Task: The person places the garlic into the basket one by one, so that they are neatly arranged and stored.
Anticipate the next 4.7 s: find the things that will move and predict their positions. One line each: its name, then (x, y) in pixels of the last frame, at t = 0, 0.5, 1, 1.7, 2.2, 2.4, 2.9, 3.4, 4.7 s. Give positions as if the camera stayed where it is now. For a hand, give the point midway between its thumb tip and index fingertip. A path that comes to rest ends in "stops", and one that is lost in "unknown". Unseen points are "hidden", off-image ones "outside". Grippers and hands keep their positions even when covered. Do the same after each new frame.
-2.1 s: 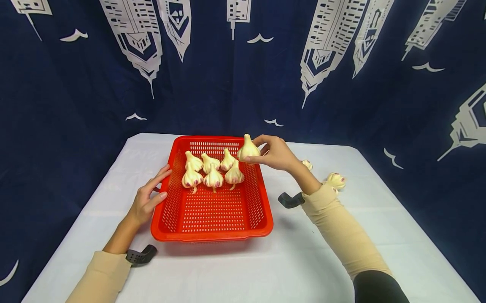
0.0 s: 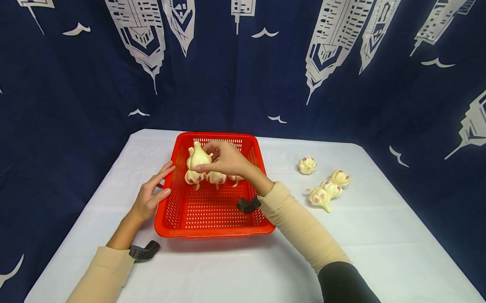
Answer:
white garlic bulb: (200, 160) (195, 169) (193, 181) (195, 191) stops
right hand: (204, 162) (200, 170) (200, 182) (206, 194) (201, 194) (201, 190) (199, 176) (203, 169) (239, 157)

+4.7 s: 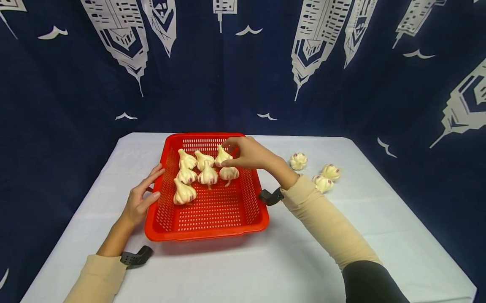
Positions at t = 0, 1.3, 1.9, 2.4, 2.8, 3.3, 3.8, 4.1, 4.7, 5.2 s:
right hand: (227, 157) (273, 156) (300, 159) (313, 167) (317, 177) (314, 187) (313, 189) (313, 193) (311, 192) (307, 185)

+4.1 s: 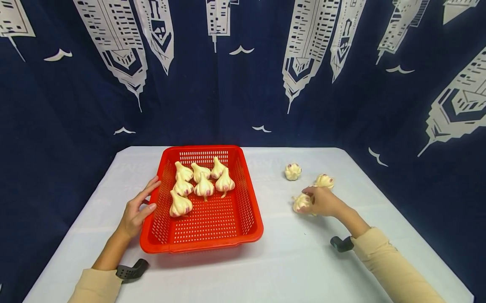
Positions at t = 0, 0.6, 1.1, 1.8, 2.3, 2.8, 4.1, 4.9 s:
white garlic bulb: (303, 203) (303, 200) (299, 193) (294, 189) (290, 184) (285, 180) (252, 168) (230, 164)
right hand: (306, 201) (304, 200) (301, 194) (294, 190) (291, 186) (287, 182) (255, 170) (232, 167)

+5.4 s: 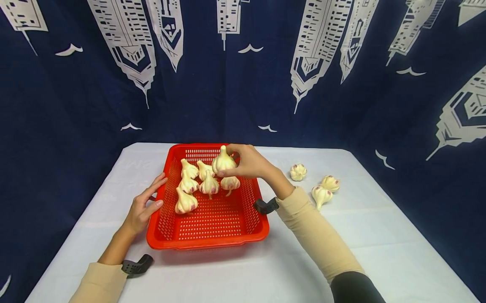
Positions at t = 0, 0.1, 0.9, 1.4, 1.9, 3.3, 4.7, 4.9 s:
white garlic bulb: (224, 162) (221, 162) (203, 168) (200, 175) (201, 187) (208, 197) stops
right hand: (227, 167) (225, 167) (208, 173) (204, 179) (208, 190) (214, 197) (229, 170) (236, 167)

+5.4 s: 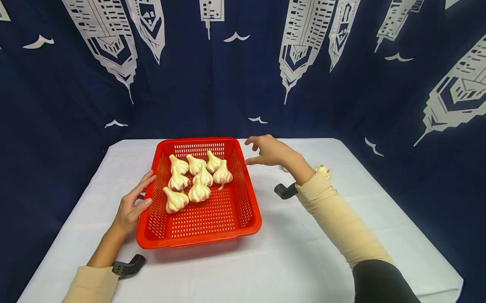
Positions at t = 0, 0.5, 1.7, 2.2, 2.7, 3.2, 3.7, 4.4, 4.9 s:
white garlic bulb: (312, 185) (312, 185) (312, 185) (311, 186) (310, 185) (310, 181) (303, 169) (288, 163) (275, 162)
right hand: (251, 155) (275, 155) (317, 177) (315, 182) (316, 183) (314, 181) (305, 168) (291, 163) (277, 162)

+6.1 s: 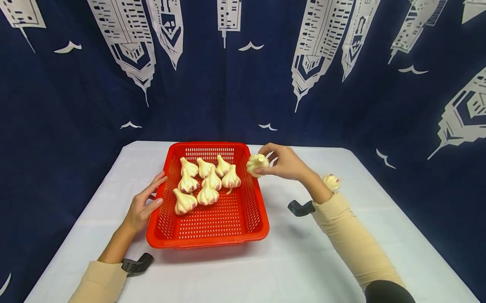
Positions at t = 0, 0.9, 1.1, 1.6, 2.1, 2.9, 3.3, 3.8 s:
white garlic bulb: (257, 165) (232, 169) (228, 171) (222, 175) (224, 182) (227, 195) (226, 199) (228, 199)
right hand: (262, 164) (238, 168) (234, 169) (229, 173) (228, 178) (231, 191) stops

